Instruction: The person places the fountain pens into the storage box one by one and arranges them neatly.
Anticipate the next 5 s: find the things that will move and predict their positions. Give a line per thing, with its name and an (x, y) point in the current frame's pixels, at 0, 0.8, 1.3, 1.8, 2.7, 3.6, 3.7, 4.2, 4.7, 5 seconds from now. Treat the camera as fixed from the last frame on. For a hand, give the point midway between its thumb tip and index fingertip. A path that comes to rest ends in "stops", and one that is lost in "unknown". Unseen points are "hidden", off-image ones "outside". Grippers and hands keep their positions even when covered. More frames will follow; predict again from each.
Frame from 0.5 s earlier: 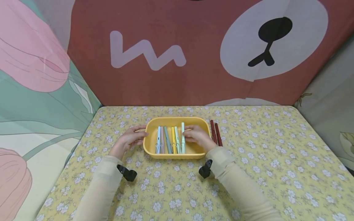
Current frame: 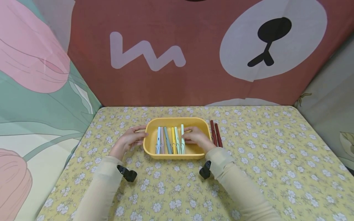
right hand: (184, 134) (183, 136) (183, 133) (185, 128) (194, 120) (219, 121) (220, 123) (221, 128) stops

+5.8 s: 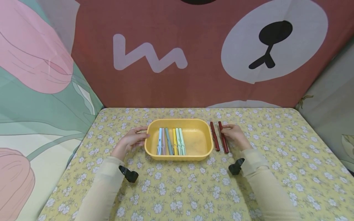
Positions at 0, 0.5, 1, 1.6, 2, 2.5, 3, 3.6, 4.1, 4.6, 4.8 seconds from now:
dark red fountain pen: (223, 138) (223, 133) (222, 124) (208, 122) (198, 127) (192, 131) (189, 136) (188, 139) (187, 140) stops
right hand: (223, 129) (225, 124) (225, 116) (209, 113) (200, 118) (192, 124) (190, 128) (188, 133) (187, 135) stops

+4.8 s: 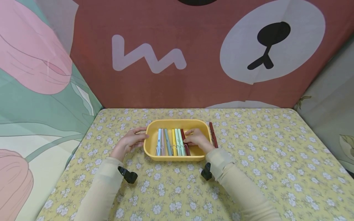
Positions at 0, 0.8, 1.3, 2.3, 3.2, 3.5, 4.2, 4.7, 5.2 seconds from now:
dark red fountain pen: (213, 136) (213, 136) (213, 136) (213, 136) (214, 136) (214, 136) (215, 134) (218, 130) (217, 121)
right hand: (186, 138) (193, 123) (211, 116) (216, 128) (214, 131) (214, 131) (215, 130) (218, 125) (219, 116)

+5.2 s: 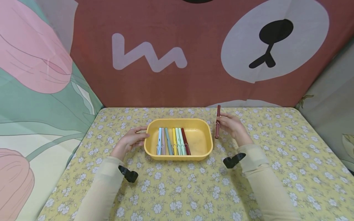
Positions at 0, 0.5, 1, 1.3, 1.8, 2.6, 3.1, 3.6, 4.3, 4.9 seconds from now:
dark red fountain pen: (218, 122) (208, 121) (200, 126) (196, 129) (192, 133) (190, 137) (190, 139) (190, 140) (189, 141) hidden
right hand: (220, 115) (209, 114) (201, 120) (196, 123) (192, 127) (190, 132) (190, 135) (189, 136) (190, 138) unknown

